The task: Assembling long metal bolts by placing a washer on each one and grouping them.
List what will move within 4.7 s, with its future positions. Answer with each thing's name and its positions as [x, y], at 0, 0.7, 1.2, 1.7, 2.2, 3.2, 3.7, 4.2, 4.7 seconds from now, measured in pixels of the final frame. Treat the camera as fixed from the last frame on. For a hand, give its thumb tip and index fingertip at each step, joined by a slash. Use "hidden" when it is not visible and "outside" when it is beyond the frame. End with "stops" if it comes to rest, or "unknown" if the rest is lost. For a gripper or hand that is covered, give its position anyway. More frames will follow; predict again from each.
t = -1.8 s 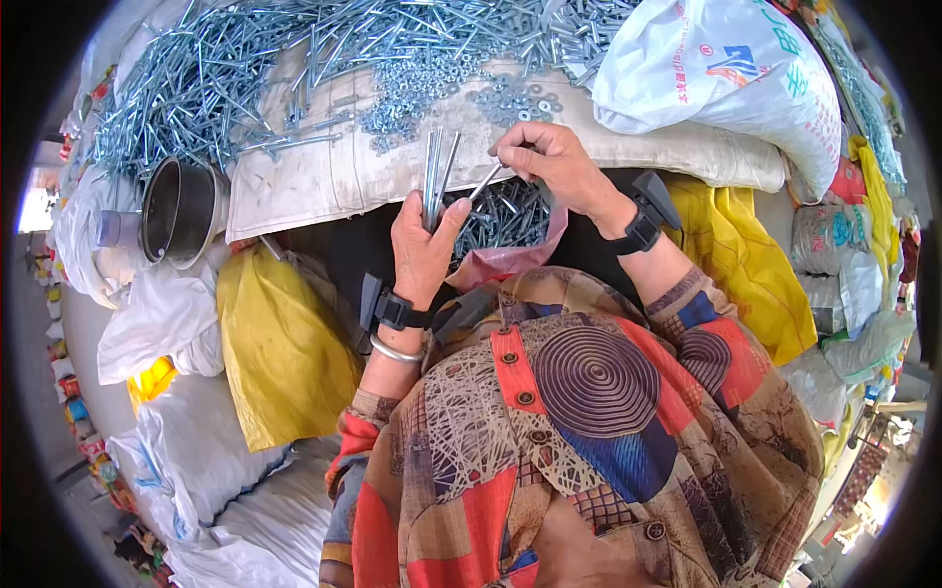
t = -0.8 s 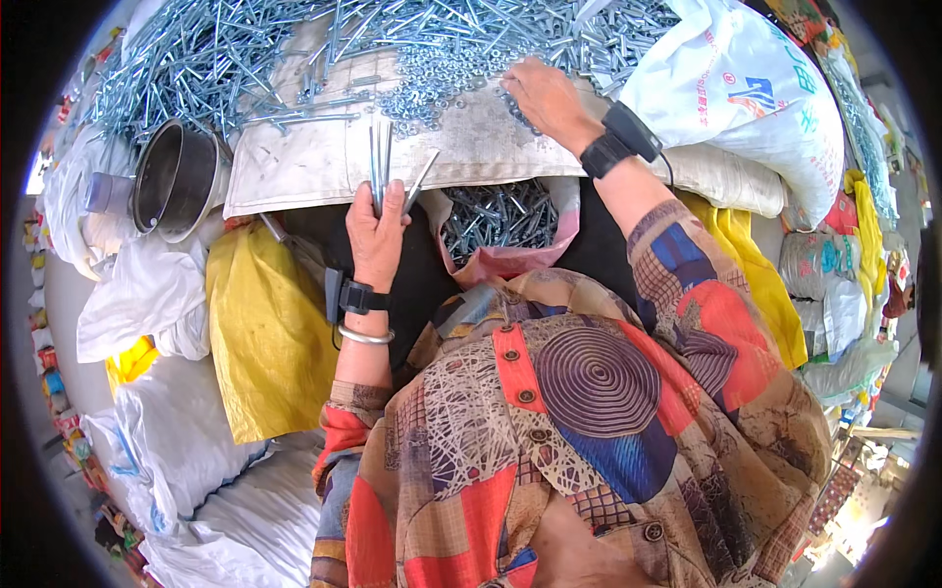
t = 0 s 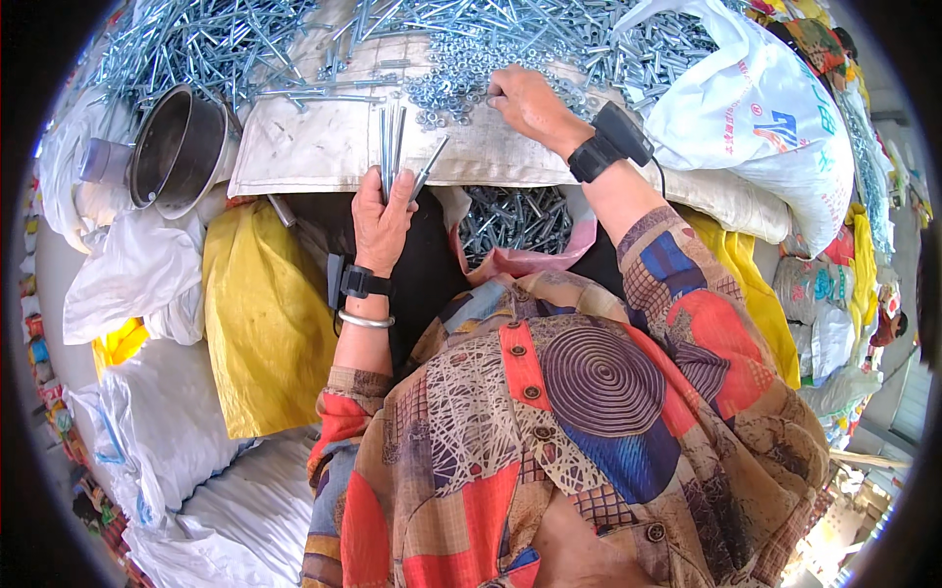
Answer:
bunch of long metal bolts: [391, 147] [406, 156] [432, 158] [426, 153] [423, 154] [408, 126] [488, 71] [489, 63] [491, 58]
long metal bolt: [428, 168] [447, 166] [476, 168] [464, 166] [462, 167] [503, 121] [497, 126] stops
small metal washer: hidden hidden [497, 150] [459, 175] [458, 176] hidden hidden hidden hidden
left hand: [406, 174]/[405, 182] [434, 183]/[408, 196] [461, 188]/[429, 200] [444, 176]/[437, 200] [444, 178]/[442, 192] [429, 152]/[431, 174] [498, 106]/[488, 96] [502, 96]/[477, 96] [507, 91]/[472, 95]
right hand: [494, 100]/[494, 95] [491, 124]/[487, 112] [499, 156]/[498, 139] [505, 88]/[508, 80] [494, 118]/[487, 110] [520, 105]/[511, 107] [483, 134]/[489, 123] [459, 126]/[472, 101] [519, 95]/[502, 79]

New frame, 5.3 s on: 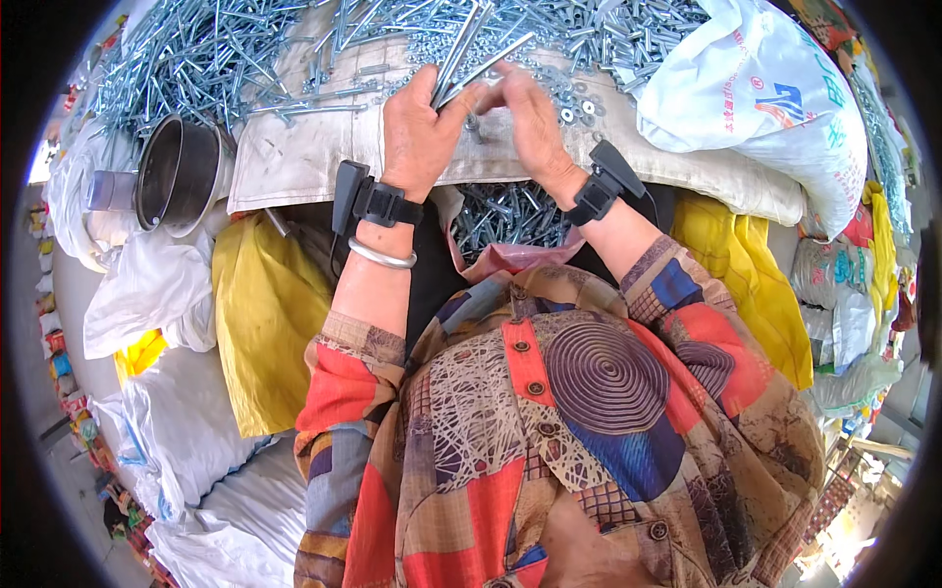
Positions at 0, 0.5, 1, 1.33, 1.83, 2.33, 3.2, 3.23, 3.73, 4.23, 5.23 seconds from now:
bunch of long metal bolts: [464, 56] [452, 60] [465, 98] [459, 135] [480, 164] [457, 158] [500, 166] [499, 167] [479, 169] [436, 150] [377, 143]
long metal bolt: [473, 122] [468, 125] [472, 168] [489, 201] hidden hidden hidden hidden hidden hidden hidden
long metal bolt: hidden hidden hidden hidden hidden hidden [552, 156] [551, 157] [532, 162] [482, 162] [415, 146]
short metal sleeve: hidden hidden hidden hidden hidden hidden [573, 127] [572, 130] [559, 136] [469, 183] [407, 167]
left hand: [478, 92]/[446, 97] [469, 91]/[446, 92] [478, 141]/[477, 134] [493, 169]/[474, 177] [503, 198]/[493, 198] [464, 184]/[455, 208] [519, 195]/[512, 204] [519, 195]/[512, 204] [506, 197]/[489, 213] [448, 179]/[451, 194] [388, 162]/[394, 180]
right hand: [510, 80]/[483, 70] [480, 94]/[472, 91] [481, 180]/[484, 185] [485, 226]/[509, 212] [491, 250]/[511, 235] [570, 124]/[565, 114] [592, 113]/[575, 103] [590, 116]/[574, 107] [581, 123]/[569, 119] [495, 153]/[498, 164] [452, 123]/[454, 114]

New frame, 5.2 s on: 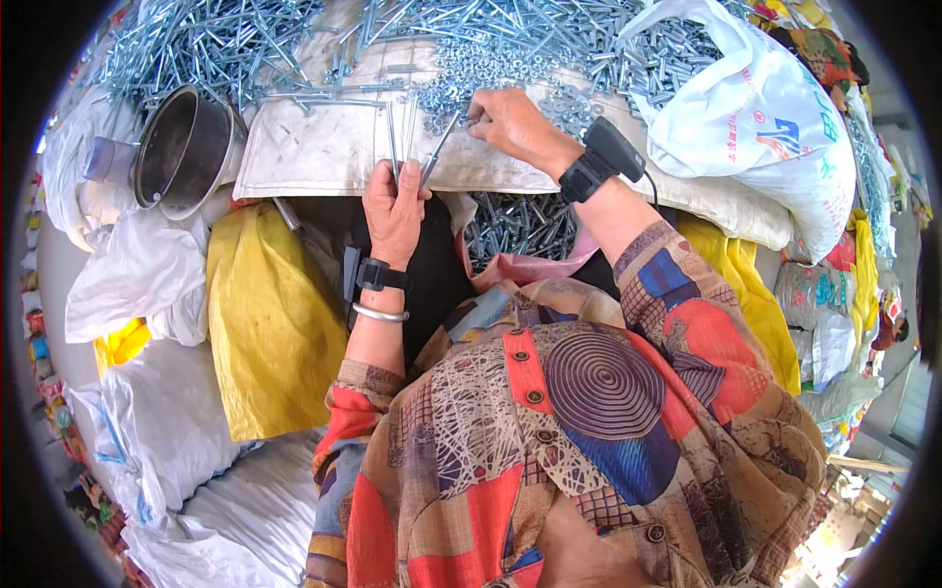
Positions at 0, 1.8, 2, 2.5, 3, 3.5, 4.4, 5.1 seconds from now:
bunch of long metal bolts: [400, 141] [430, 144] [429, 145] [426, 144] [426, 144] [431, 154] [453, 158] [460, 155]
long metal bolt: [439, 148] [467, 147] [467, 146] [463, 139] [466, 142] [473, 149] [497, 154] [506, 149]
small metal washer: hidden [489, 124] [491, 123] [451, 152] [452, 158] [459, 164] [480, 170] [490, 167]
left hand: [411, 162]/[414, 181] [449, 169]/[419, 183] [450, 169]/[420, 182] [442, 164]/[425, 180] [443, 167]/[423, 183] [449, 174]/[431, 193] [471, 177]/[442, 197] [482, 175]/[459, 196]
right hand: [474, 130]/[476, 122] [500, 132]/[491, 119] [502, 129]/[493, 117] [518, 89]/[510, 77] [496, 114]/[493, 96] [500, 127]/[502, 104] [525, 136]/[526, 120] [533, 126]/[538, 110]

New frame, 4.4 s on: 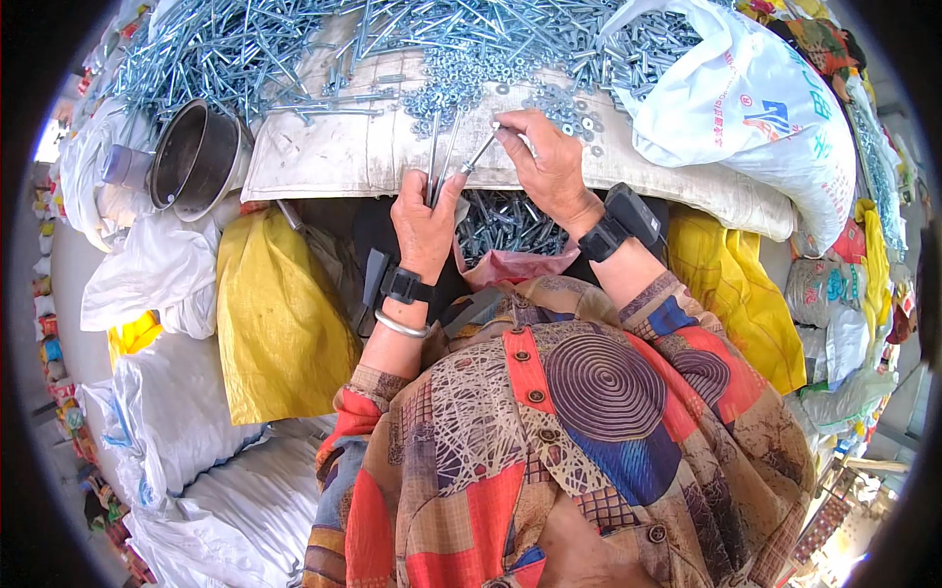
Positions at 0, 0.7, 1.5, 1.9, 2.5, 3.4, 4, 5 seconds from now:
bunch of long metal bolts: [440, 159] [448, 156] [442, 76] [476, 73] [464, 63] stops
long metal bolt: [480, 153] [489, 148] [488, 120] [484, 122] [478, 126] [477, 125] [473, 122] [479, 132]
left hand: [458, 177]/[432, 196] [468, 174]/[448, 195] [474, 106]/[465, 101] [487, 101]/[472, 103] [480, 90]/[450, 102] stops
right hand: [505, 134]/[504, 118] [511, 124]/[517, 109] [487, 130]/[490, 121] [472, 135]/[484, 123] [496, 112]/[496, 87] [494, 107]/[490, 85] [474, 131]/[473, 107] [502, 108]/[488, 84]

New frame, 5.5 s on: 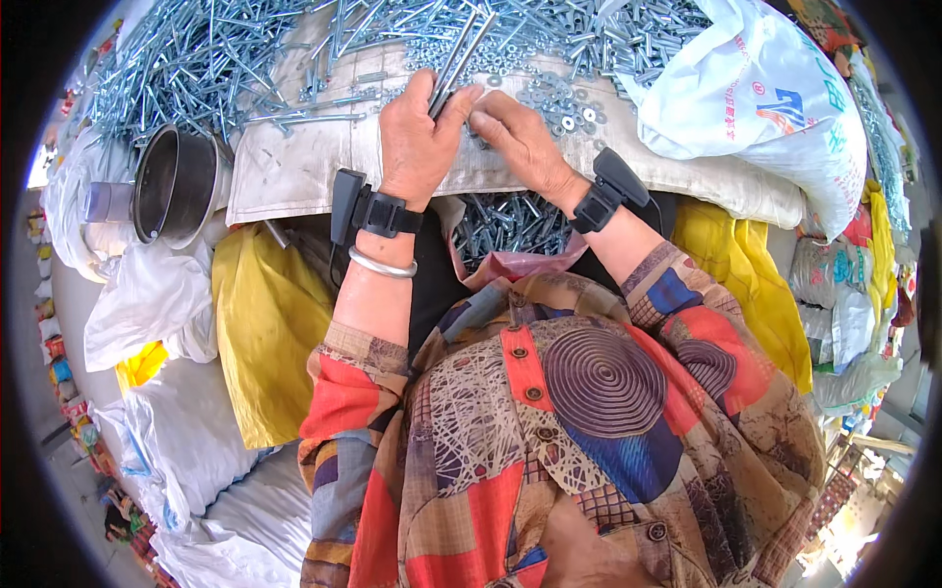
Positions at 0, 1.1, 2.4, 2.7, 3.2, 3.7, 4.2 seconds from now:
bunch of long metal bolts: [459, 65] [458, 145] [464, 152] [484, 173] [478, 167] [483, 176] [386, 165]
long metal bolt: hidden hidden [486, 156] [510, 178] [511, 168] [505, 190] [408, 182]
short metal sleeve: hidden hidden hidden hidden [541, 144] [511, 187] [402, 199]
left hand: [477, 92]/[442, 104] [482, 180]/[475, 182] [469, 183]/[479, 195] [485, 200]/[491, 209] [484, 194]/[481, 214] [483, 196]/[474, 220] [369, 178]/[402, 191]
right hand: [475, 120]/[473, 120] [482, 236]/[490, 230] [579, 58]/[567, 45] [574, 49]/[572, 41] [552, 134]/[544, 141] [515, 176]/[508, 174] [456, 123]/[446, 98]

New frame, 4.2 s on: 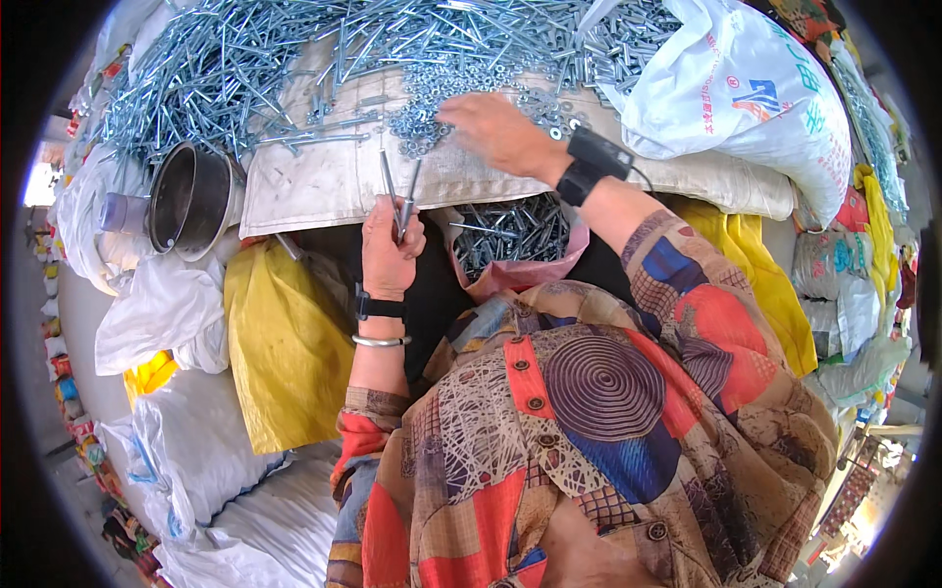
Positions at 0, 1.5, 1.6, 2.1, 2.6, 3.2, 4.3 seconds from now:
bunch of long metal bolts: [389, 184] [401, 178] [405, 175] [442, 183] [443, 183] [414, 176] [428, 163]
long metal bolt: [409, 198] [422, 189] [428, 187] [467, 180] [466, 179] [446, 175] [465, 171]
short metal sleeve: [405, 215] [418, 208] [424, 202] hidden hidden hidden hidden
small metal washer: hidden hidden hidden [486, 148] [477, 156] [443, 192] hidden
left hand: [373, 196]/[404, 208] [403, 202]/[423, 214] [407, 203]/[425, 215] [449, 204]/[447, 226] [451, 199]/[440, 221] [435, 199]/[435, 214] [440, 186]/[444, 207]
right hand: [452, 141]/[442, 120] [491, 144]/[488, 137] [492, 146]/[489, 135] [489, 153]/[483, 143] [486, 158]/[479, 146] [464, 106]/[465, 100] [462, 166]/[462, 178]

